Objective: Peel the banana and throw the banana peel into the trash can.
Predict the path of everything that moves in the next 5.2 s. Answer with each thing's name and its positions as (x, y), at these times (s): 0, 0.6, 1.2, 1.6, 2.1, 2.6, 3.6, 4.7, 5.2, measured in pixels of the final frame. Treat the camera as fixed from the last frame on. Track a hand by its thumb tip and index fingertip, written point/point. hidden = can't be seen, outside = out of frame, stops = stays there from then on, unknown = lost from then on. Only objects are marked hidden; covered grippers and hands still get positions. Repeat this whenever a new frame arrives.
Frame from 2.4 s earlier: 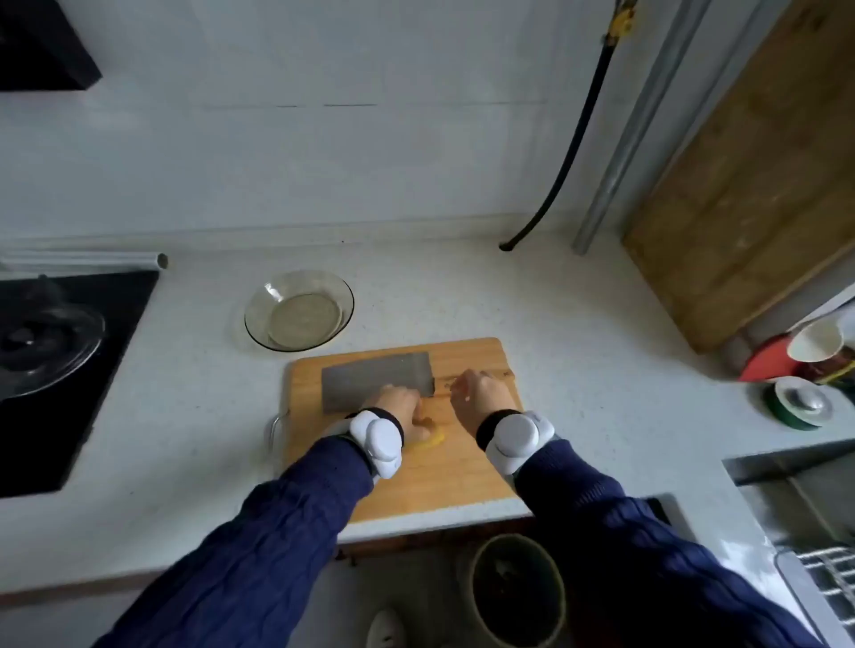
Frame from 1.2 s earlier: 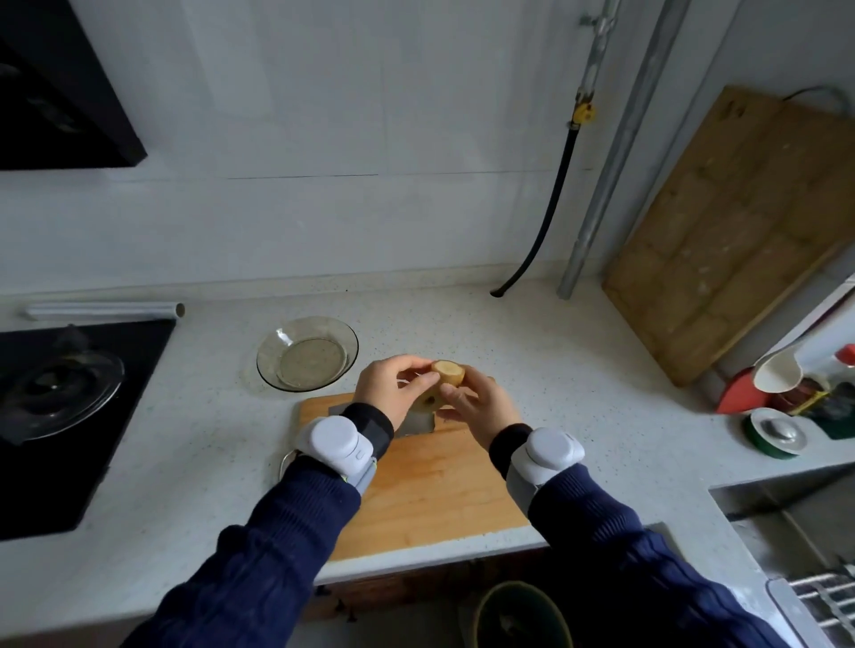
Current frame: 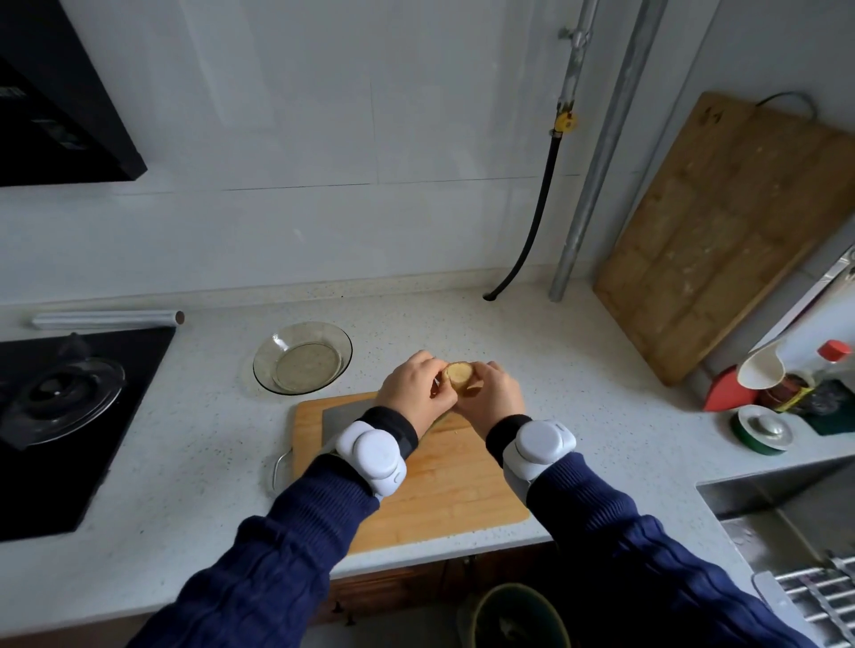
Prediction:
banana half: (457, 378) (466, 381) (497, 362) (479, 379) (483, 377) (512, 356) (503, 352) (518, 360) (654, 382)
banana peel: hidden hidden (427, 371) (453, 396) (473, 410) (450, 361) (484, 409) (487, 362) (578, 503)
left hand: (453, 375)/(446, 378) (446, 370)/(445, 373) (404, 370)/(411, 381) (450, 343)/(460, 359) (467, 347)/(466, 355) (421, 361)/(439, 377) (480, 346)/(483, 370) (473, 342)/(466, 345) (587, 477)/(582, 476)
right hand: (445, 390)/(458, 374) (434, 398)/(467, 383) (485, 355)/(500, 352) (469, 373)/(481, 360) (476, 375)/(476, 361) (511, 353)/(518, 343) (490, 345)/(487, 355) (521, 358)/(517, 364) (654, 385)/(645, 374)

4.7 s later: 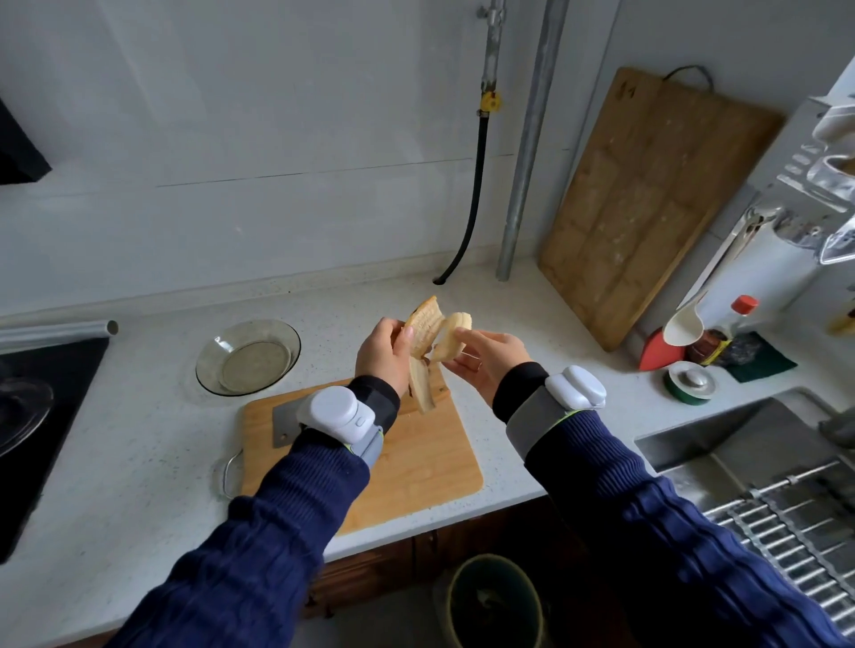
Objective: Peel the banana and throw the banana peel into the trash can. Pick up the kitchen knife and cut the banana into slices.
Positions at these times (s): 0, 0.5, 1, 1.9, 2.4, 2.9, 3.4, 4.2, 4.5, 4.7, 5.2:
banana half: (450, 337) (577, 346) (626, 399) (379, 407) (334, 433) (341, 451) (350, 441) stops
banana peel: (422, 342) (519, 468) (542, 575) hidden hidden hidden hidden hidden hidden hidden hidden
kitchen cleaver with wooden handle: (294, 422) (294, 422) (294, 422) (294, 422) (294, 422) (304, 392) (309, 353) (320, 368) (316, 370) stops
left hand: (406, 324)/(402, 327) (526, 442)/(523, 443) (548, 540)/(548, 526) (377, 411)/(369, 390) (333, 437)/(325, 422) (342, 456)/(333, 439) (353, 446)/(340, 432) (343, 467)/(357, 439) stops
right hand: (453, 335)/(450, 340) (577, 348)/(569, 339) (629, 402)/(623, 390) (373, 412)/(382, 406) (380, 406)/(387, 394) (371, 423)/(384, 399) (360, 385)/(388, 418) (367, 401)/(401, 435) (366, 404)/(400, 436) (364, 406)/(399, 437) (363, 415)/(399, 441)

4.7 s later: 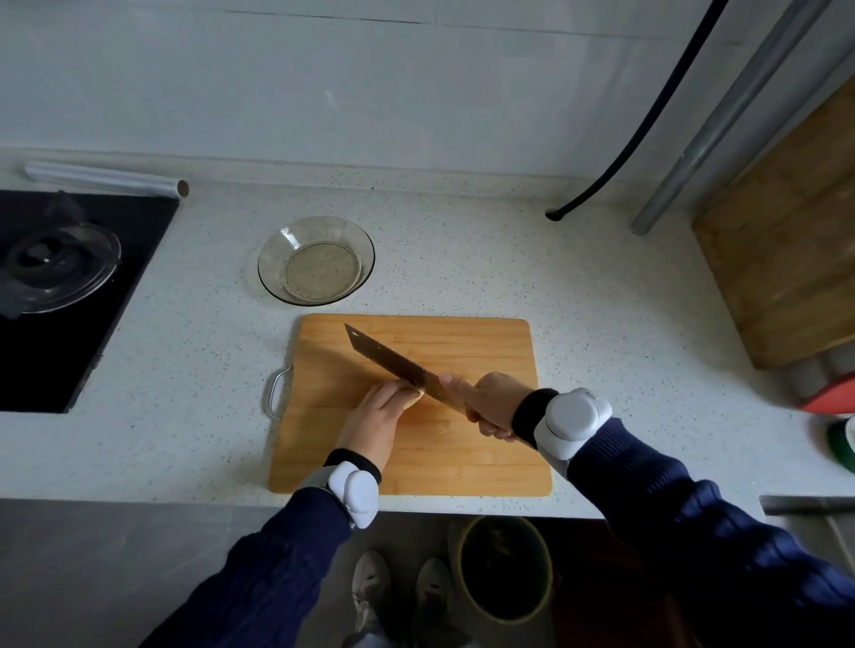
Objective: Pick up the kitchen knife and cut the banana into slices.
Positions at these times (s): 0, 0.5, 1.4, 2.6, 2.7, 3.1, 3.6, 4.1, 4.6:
banana half: (412, 394) (412, 396) (411, 395) (408, 402) (408, 402) (409, 401) (406, 401) (406, 402) (394, 405)
kitchen cleaver with wooden handle: (395, 363) (398, 367) (397, 367) (397, 375) (397, 373) (397, 365) (394, 374) (399, 367) (381, 328)
left hand: (400, 414)/(416, 396) (396, 415)/(417, 395) (400, 411)/(415, 396) (401, 415)/(413, 400) (401, 414)/(412, 399) (398, 419)/(411, 399) (398, 416)/(408, 402) (393, 419)/(410, 401) (380, 359)/(364, 344)
right hand: (438, 372)/(471, 420) (434, 380)/(469, 424) (434, 379)/(471, 422) (432, 385)/(471, 430) (432, 384)/(470, 431) (435, 374)/(470, 426) (430, 386)/(467, 432) (433, 376)/(467, 426) (411, 360)/(456, 383)

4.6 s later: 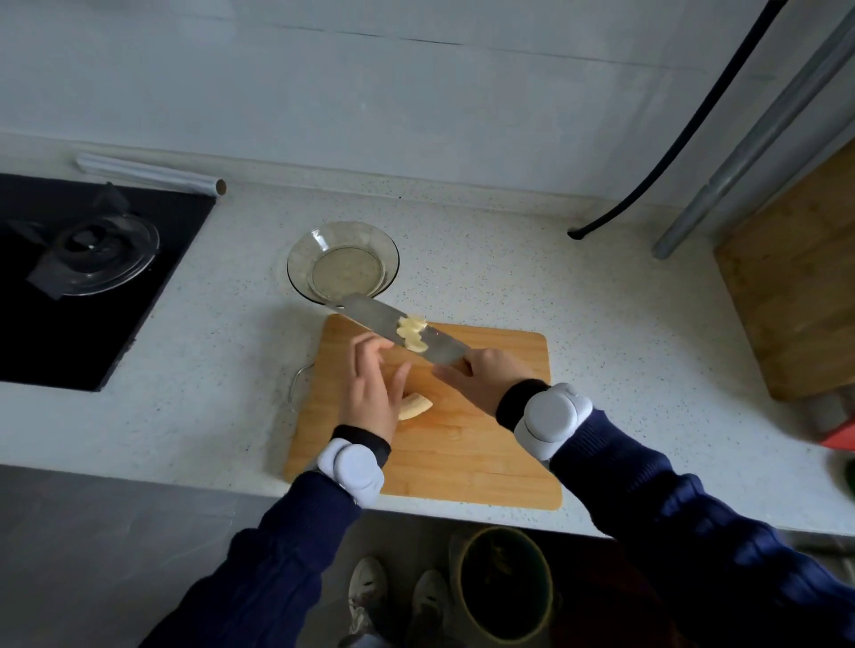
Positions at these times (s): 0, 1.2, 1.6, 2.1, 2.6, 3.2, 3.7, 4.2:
kitchen cleaver with wooden handle: (405, 331) (353, 275) (352, 272) (357, 279) (396, 294) (411, 374) stops
batch of banana slices: (413, 333) (338, 254) (340, 251) (339, 267) (337, 283) stops
left hand: (402, 361)/(387, 345) (346, 259)/(332, 246) (341, 261)/(330, 247) (329, 229)/(322, 221) (394, 366)/(395, 362) (413, 415)/(416, 407) stops
right hand: (432, 364)/(473, 389) (365, 293)/(390, 295) (368, 288)/(388, 292) (377, 300)/(400, 315) (427, 302)/(445, 346) (453, 379)/(481, 425) (449, 385)/(481, 430) (451, 388)/(477, 437)

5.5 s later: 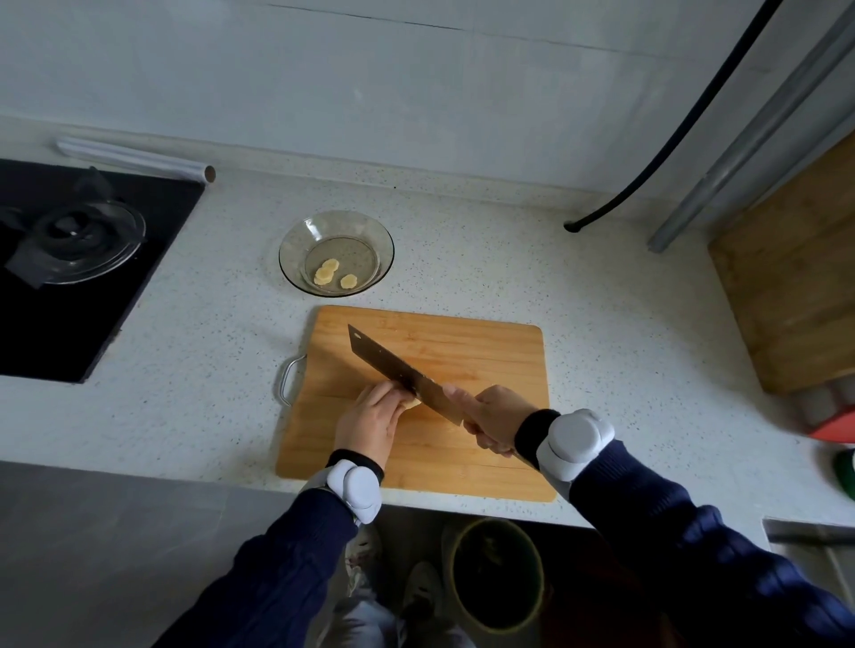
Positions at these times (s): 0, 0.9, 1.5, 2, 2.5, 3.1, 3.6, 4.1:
kitchen cleaver with wooden handle: (403, 374) (398, 368) (400, 379) (382, 341) (355, 263) (342, 241) (350, 245) (349, 251)
batch of banana slices: hidden hidden hidden (409, 351) (352, 258) (335, 236) stops
left hand: (399, 408)/(408, 402) (399, 409)/(407, 399) (400, 407)/(408, 402) (402, 413)/(407, 402) (359, 275)/(327, 243) (334, 259)/(320, 230) (340, 263)/(332, 233) (345, 251)/(336, 231)
right hand: (441, 383)/(473, 430) (438, 377)/(470, 427) (435, 388)/(469, 433) (427, 362)/(456, 410) (385, 296)/(411, 301) (362, 267)/(390, 277) stops

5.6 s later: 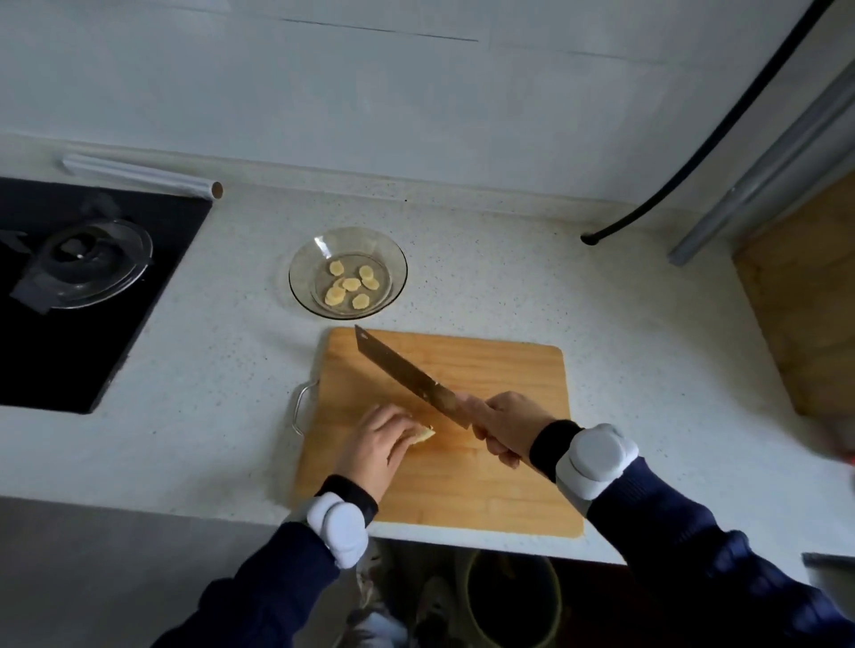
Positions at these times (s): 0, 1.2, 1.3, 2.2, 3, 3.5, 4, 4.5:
kitchen cleaver with wooden handle: (410, 377) (412, 412) (413, 414) (412, 415) (411, 414) (409, 418) (412, 411) (408, 419)
right hand: (454, 389)/(479, 438) (454, 423)/(489, 471) (453, 425)/(488, 473) (452, 428)/(488, 477) (453, 426)/(487, 477) (447, 429)/(483, 477) (455, 424)/(485, 475) (448, 431)/(482, 481)

